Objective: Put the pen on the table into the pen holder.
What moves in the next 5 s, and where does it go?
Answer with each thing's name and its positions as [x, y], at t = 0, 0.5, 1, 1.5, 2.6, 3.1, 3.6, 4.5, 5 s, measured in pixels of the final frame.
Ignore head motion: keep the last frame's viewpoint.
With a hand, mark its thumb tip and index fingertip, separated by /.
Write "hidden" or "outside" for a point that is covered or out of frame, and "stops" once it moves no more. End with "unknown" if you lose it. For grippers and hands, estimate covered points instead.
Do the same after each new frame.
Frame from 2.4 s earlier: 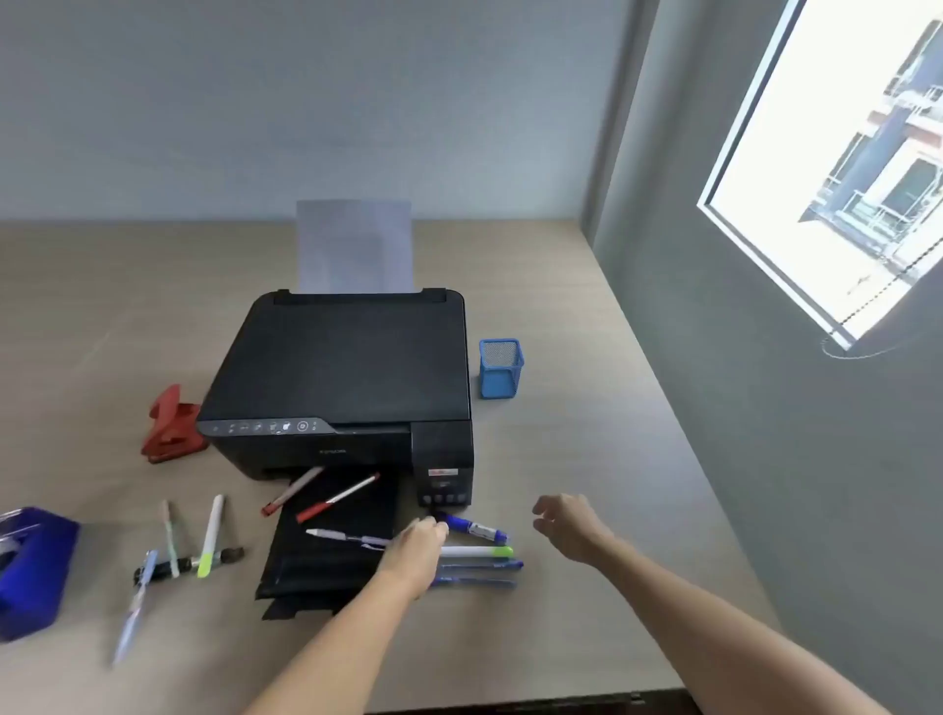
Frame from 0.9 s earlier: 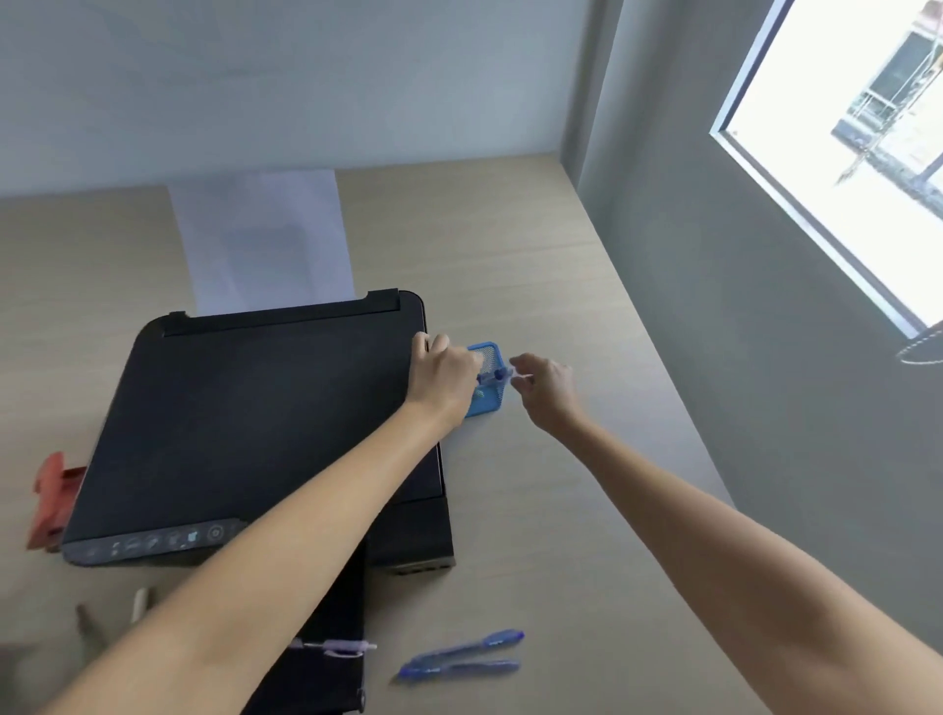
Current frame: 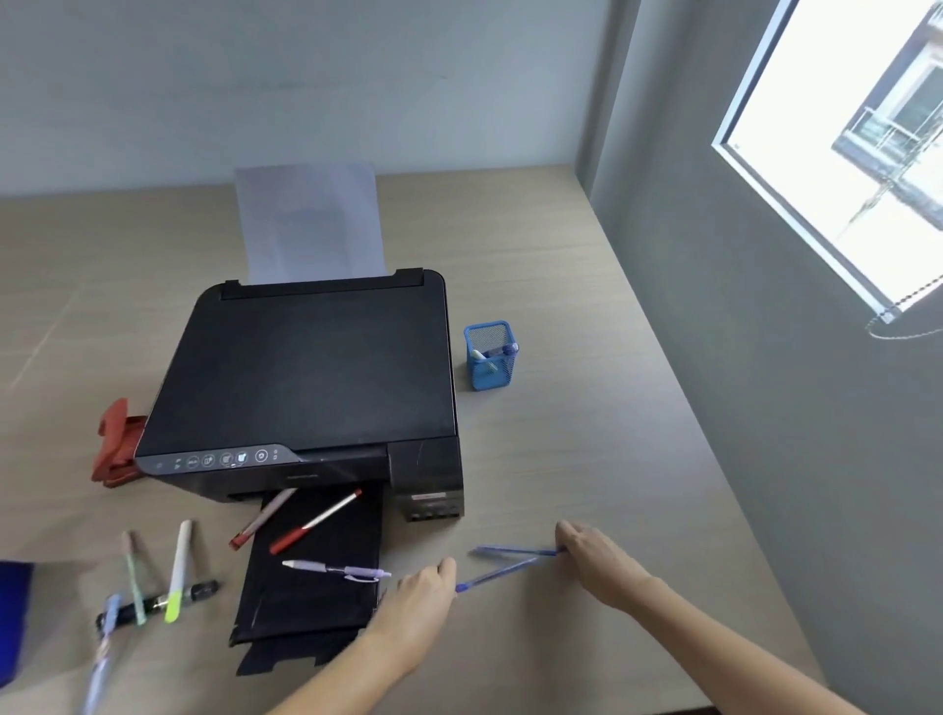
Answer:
blue ballpoint pen: [519, 551] [536, 351] hidden hidden hidden hidden hidden hidden hidden
lavender click pen: [337, 569] [337, 569] [337, 569] [348, 575] [233, 558] [397, 317] hidden hidden hidden
red and white pen: [315, 520] [315, 520] [315, 520] [315, 520] [378, 573] [561, 372] [505, 336] hidden hidden
translucent pen with red cap: [264, 516] [264, 516] [264, 516] [264, 516] [247, 554] [410, 333] [483, 333] stops
light blue pen: [102, 655] [102, 655] [102, 655] [102, 655] [102, 655] [102, 655] [102, 655] [102, 655] [103, 633]
left hand: [448, 594]/[448, 591] [456, 328]/[464, 323] [433, 338]/[437, 327] [338, 583]/[337, 554] [193, 583]/[223, 565] [389, 338]/[414, 316] [480, 332]/[470, 327] [130, 402]/[135, 408] [101, 646]/[99, 645]
right hand: [564, 550]/[566, 552] [574, 363]/[566, 364] [542, 357]/[533, 354] [486, 523]/[484, 529] [421, 566]/[404, 562] [599, 406]/[580, 387] [517, 326]/[522, 336] [259, 309]/[248, 309] [153, 550]/[160, 539]

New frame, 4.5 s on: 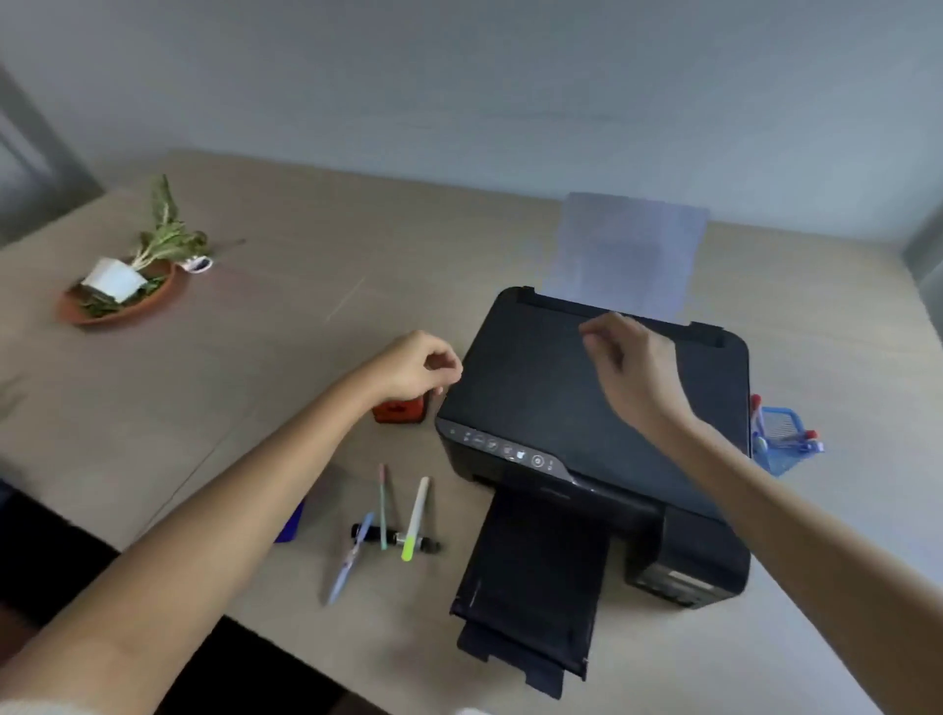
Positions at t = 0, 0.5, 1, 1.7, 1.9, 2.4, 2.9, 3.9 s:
light blue pen: [349, 557] [344, 544] [306, 519] [354, 492] [369, 483] [690, 347] [765, 397] hidden
thin mint green pen: [383, 506] [383, 506] [383, 506] [399, 417] [556, 365] [871, 388] [813, 403] hidden
white and yellow highlighter: [415, 517] [396, 526] [392, 473] [397, 365] [567, 362] [884, 387] [806, 410] [789, 416]
black marker: [395, 538] [395, 538] [395, 538] [391, 530] [371, 474] [708, 327] [780, 391] hidden
left hand: [454, 378]/[454, 384] [342, 555]/[337, 552] [317, 526]/[309, 538] [391, 534]/[387, 525] [374, 493]/[376, 509] [719, 345]/[733, 332] [779, 405]/[792, 396] [762, 406]/[760, 422]
right hand: [595, 336]/[582, 332] [403, 498]/[406, 490] [379, 479]/[394, 480] [385, 371]/[395, 390] [548, 329]/[557, 360] [874, 376]/[876, 374] [814, 391]/[808, 399] [808, 447]/[789, 432]

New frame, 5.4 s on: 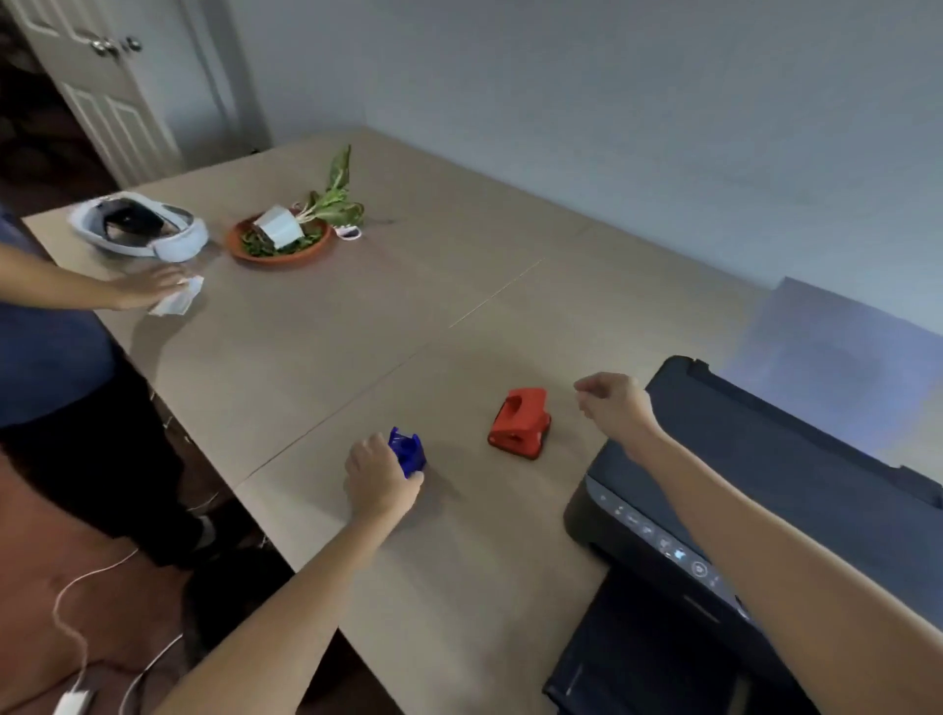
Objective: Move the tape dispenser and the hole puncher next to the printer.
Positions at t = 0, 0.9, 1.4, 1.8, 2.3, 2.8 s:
blue tape dispenser: [401, 458] [448, 424] [928, 603] outside outside [893, 690]
red hole puncher: [520, 423] [567, 345] outside outside outside outside
left hand: [418, 475]/[387, 451] [451, 426]/[435, 433] outside outside outside outside
right hand: [584, 395]/[576, 386] [579, 353]/[579, 353] outside outside outside outside

